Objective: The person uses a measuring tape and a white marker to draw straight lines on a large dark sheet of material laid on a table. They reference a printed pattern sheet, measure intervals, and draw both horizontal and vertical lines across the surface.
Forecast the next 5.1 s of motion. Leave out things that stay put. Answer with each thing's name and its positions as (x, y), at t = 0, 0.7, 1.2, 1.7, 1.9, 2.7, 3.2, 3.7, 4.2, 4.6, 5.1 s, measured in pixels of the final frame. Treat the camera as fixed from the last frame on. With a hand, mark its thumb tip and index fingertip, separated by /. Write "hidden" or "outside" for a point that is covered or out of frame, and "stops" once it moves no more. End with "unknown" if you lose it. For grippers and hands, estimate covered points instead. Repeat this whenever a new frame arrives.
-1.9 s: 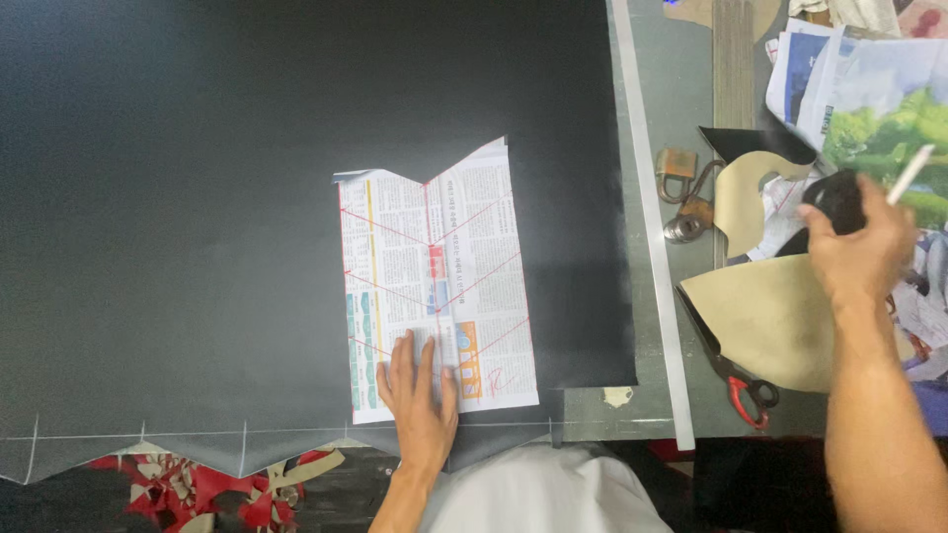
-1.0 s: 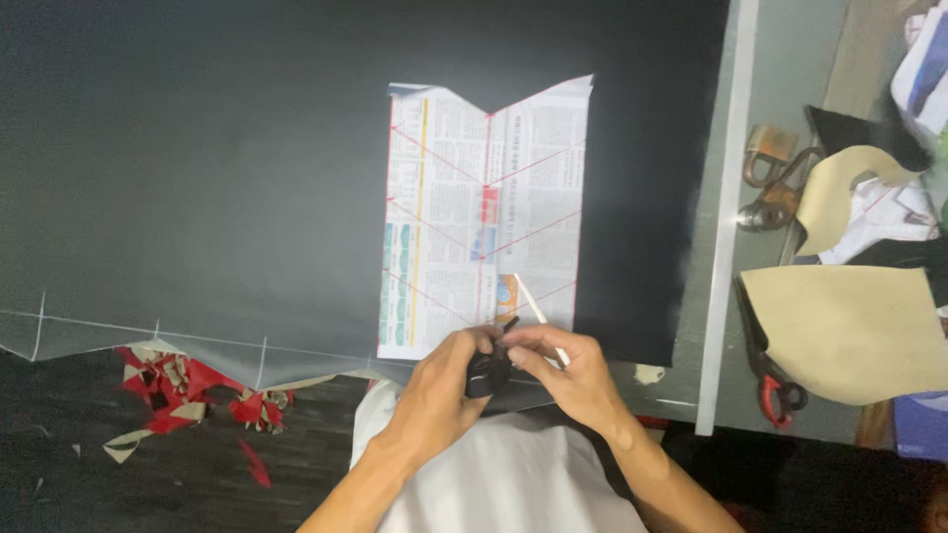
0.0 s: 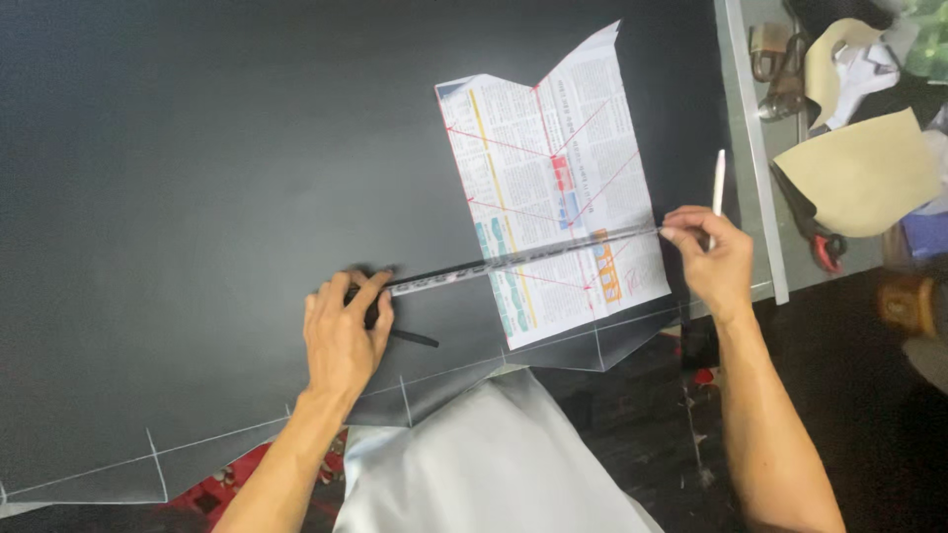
black tape measure: (364, 298) (397, 270) (350, 314) outside outside outside outside outside outside outside outside
white marker pen: (718, 190) (692, 175) (655, 245) (554, 237) (553, 244) (427, 334) (388, 334) (344, 358) (341, 365) (354, 367) (312, 387)
newspaper pattern sheet: (557, 195) (557, 195) (545, 204) (501, 173) (485, 183) (349, 326) stops
left hand: (393, 294)/(389, 275) (416, 268)/(410, 260) (369, 307)/(355, 305) (21, 435)/(13, 422) outside outside outside outside outside outside outside
right hand: (664, 230)/(666, 222) (648, 200)/(652, 190) (610, 266)/(617, 245) (507, 254)/(521, 225) (503, 267)/(524, 237) (409, 323)/(415, 290) (382, 338)/(386, 312) (336, 361)/(340, 334) (326, 369)/(336, 340) (337, 361)/(345, 355) (296, 383)/(299, 357)

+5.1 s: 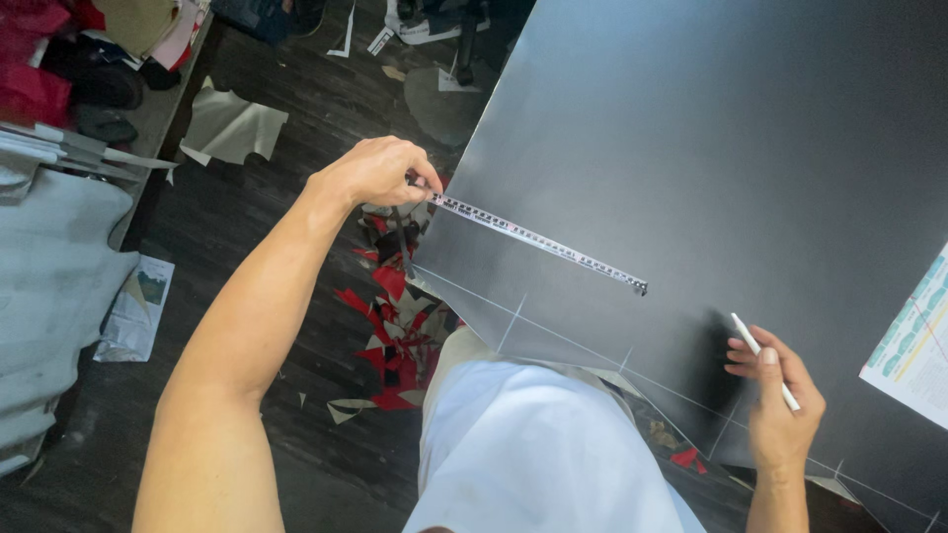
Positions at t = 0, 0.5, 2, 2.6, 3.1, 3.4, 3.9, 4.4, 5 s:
black tape measure: (413, 179) (413, 175) (424, 158) (421, 157) (420, 164) (420, 164) (420, 165) (416, 164) (597, 260)
white marker pen: (764, 361) (748, 357) (676, 341) (670, 341) (586, 295) (572, 280) (565, 289) (571, 282) (850, 483)
left hand: (422, 195)/(436, 189) (420, 190)/(430, 185) (431, 178)/(445, 172) (429, 178)/(445, 169) (430, 185)/(443, 176) (428, 184)/(442, 176) (427, 182)/(443, 177) (432, 182)/(440, 176) (601, 268)/(602, 265)
right hand: (767, 349)/(755, 330) (750, 346)/(736, 325) (662, 327)/(657, 310) (656, 328)/(651, 311) (574, 286)/(570, 270) (558, 275)/(558, 254) (552, 278)/(550, 262) (558, 276)/(555, 257) (836, 464)/(833, 443)

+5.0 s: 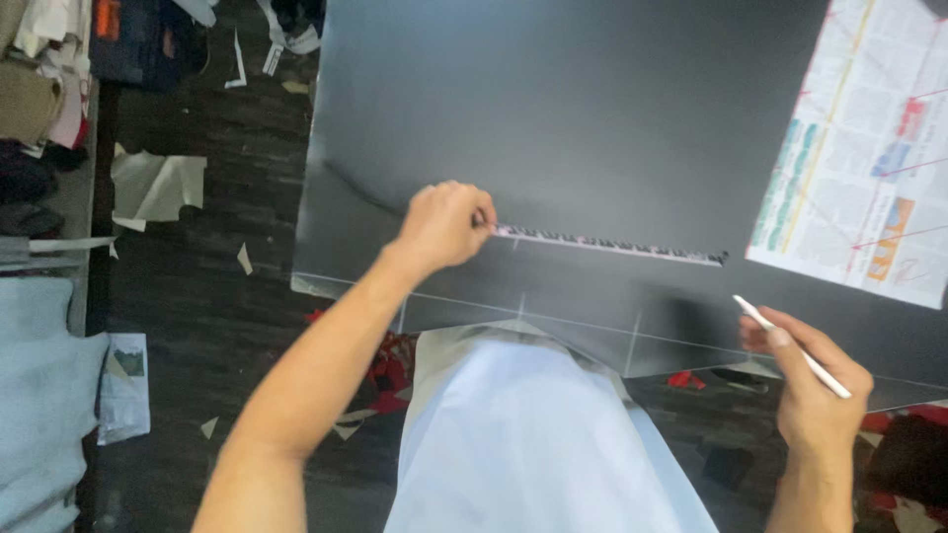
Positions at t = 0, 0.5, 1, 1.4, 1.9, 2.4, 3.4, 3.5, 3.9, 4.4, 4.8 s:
black tape measure: (480, 221) (477, 205) (474, 185) (467, 179) (467, 175) (465, 176) (455, 180) (457, 179) (458, 177) (459, 178) (503, 159)
white marker pen: (791, 346) (817, 317) (796, 280) (763, 262) (752, 256) (749, 248) (627, 227) (627, 227) (628, 227) (631, 226) (745, 286)
left hand: (487, 226)/(487, 223) (480, 207)/(483, 207) (476, 190)/(479, 189) (477, 184)/(481, 182) (477, 183)/(481, 177) (477, 183)/(479, 178) (467, 185)/(470, 181) (467, 184)/(470, 180) (470, 185)/(472, 180) (470, 187)/(472, 183) (525, 170)/(520, 166)
right hand: (771, 333)/(767, 312) (802, 304)/(793, 289) (778, 269)/(773, 254) (747, 255)/(741, 240) (734, 251)/(727, 236) (732, 246)/(721, 234) (612, 224)/(607, 207) (613, 226)/(608, 210) (613, 225)/(608, 209) (616, 224)/(609, 209) (724, 280)/(721, 256)

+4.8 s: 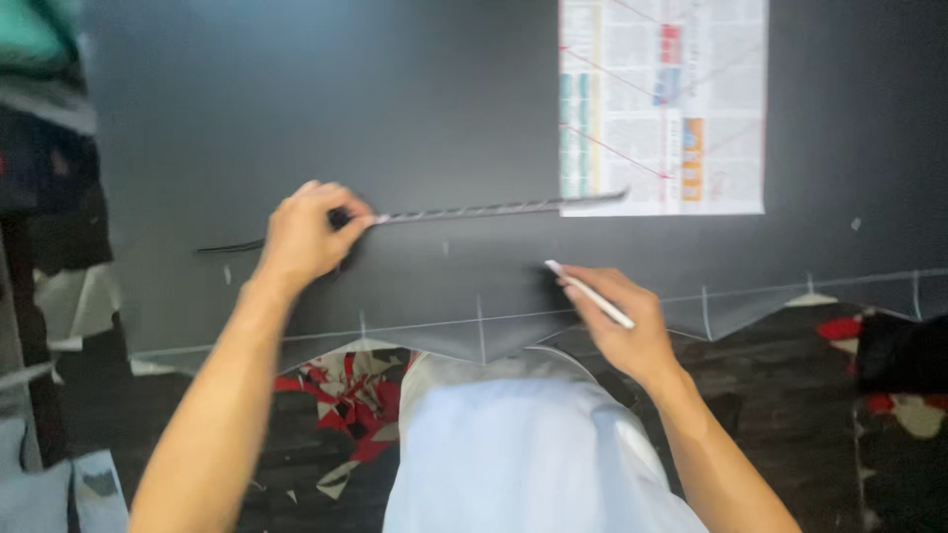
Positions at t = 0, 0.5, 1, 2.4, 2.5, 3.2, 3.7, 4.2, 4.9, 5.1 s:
black tape measure: (339, 218) (527, 172) (519, 169) (47, 139) (54, 141) (59, 72) (61, 83) (52, 87) (55, 98) (17, 105)
white marker pen: (591, 295) (726, 328) (738, 324) (564, 182) (567, 191) (578, 185) (478, 156) (399, 66) (367, 19) outside
left hand: (367, 222)/(360, 219) (538, 172)/(537, 170) (532, 172)/(530, 169) (82, 139)/(71, 131) (80, 137)/(68, 128) (71, 84)/(66, 70) (68, 96)/(72, 78) (61, 100)/(69, 86) (56, 103)/(66, 86) (24, 109)/(42, 96)
right hand: (571, 293)/(565, 269) (711, 315)/(712, 292) (724, 313)/(727, 290) (547, 190)/(547, 164) (549, 193)/(551, 169) (560, 187)/(563, 162) (465, 164)/(463, 135) (373, 58)/(378, 56) (338, 11)/(337, 7) outside

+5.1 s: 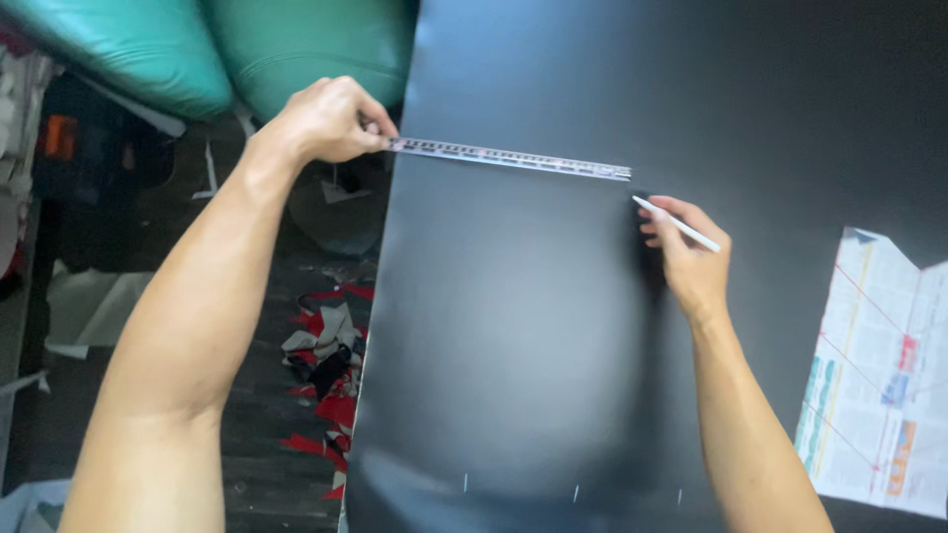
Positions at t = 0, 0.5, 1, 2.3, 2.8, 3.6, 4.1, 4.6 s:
black tape measure: (370, 132) (356, 129) (356, 133) (355, 129) (356, 121) (537, 167) (536, 190) (533, 196)
white marker pen: (677, 224) (661, 203) (657, 205) (541, 191) (545, 198) (665, 413) (861, 447) (874, 324)
left hand: (375, 138)/(390, 135) (369, 144)/(380, 137) (369, 150)/(378, 143) (362, 139)/(374, 134) (365, 135)/(377, 130) (532, 162)/(540, 164) (529, 188)/(540, 192) (533, 200)/(543, 196)
right hand: (656, 210)/(651, 199) (642, 196)/(636, 185) (637, 199)/(629, 192) (522, 185)/(516, 174) (525, 186)/(518, 182) (641, 408)/(625, 396) (826, 438)/(812, 422) (845, 309)/(837, 294)

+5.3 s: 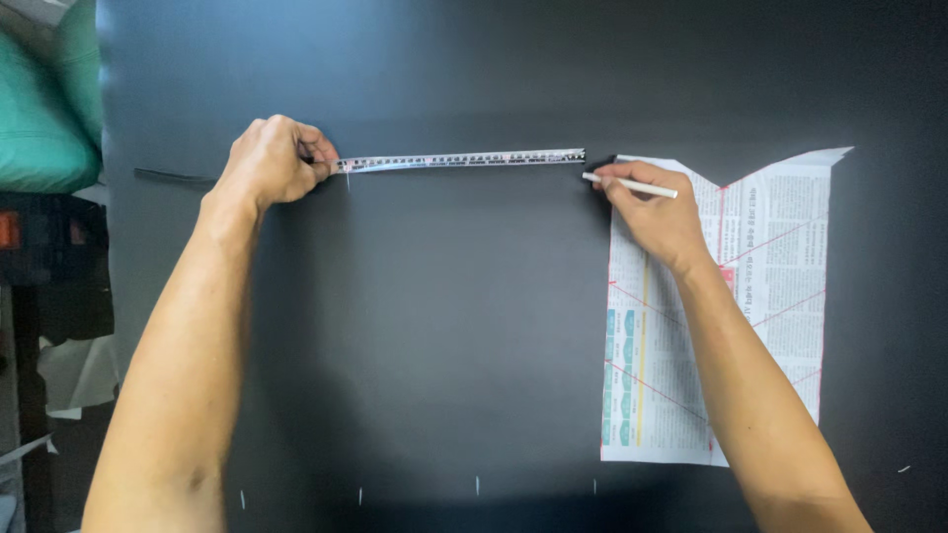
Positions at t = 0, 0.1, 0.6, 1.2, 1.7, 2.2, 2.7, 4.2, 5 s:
black tape measure: (308, 154) (307, 155) (284, 162) (277, 171) (272, 176) (279, 159) (352, 186) (921, 460) outside
white marker pen: (631, 185) (631, 183) (608, 170) (485, 170) (474, 175) (482, 177) outside outside outside
newspaper pattern sheet: (717, 314) (717, 314) (717, 314) (717, 314) (717, 314) (717, 314) (717, 314) (901, 363) outside
left hand: (322, 173)/(334, 160) (322, 171)/(331, 156) (306, 176)/(313, 162) (303, 183)/(309, 170) (299, 187)/(305, 172) (305, 168)/(306, 161) (378, 181)/(367, 174) (863, 458)/(889, 378) (672, 360)/(680, 312)
right hand: (607, 180)/(596, 173) (604, 178)/(596, 172) (578, 168)/(571, 163) (461, 176)/(456, 163) (451, 180)/(445, 170) (457, 180)/(453, 168) outside/(888, 503) outside outside

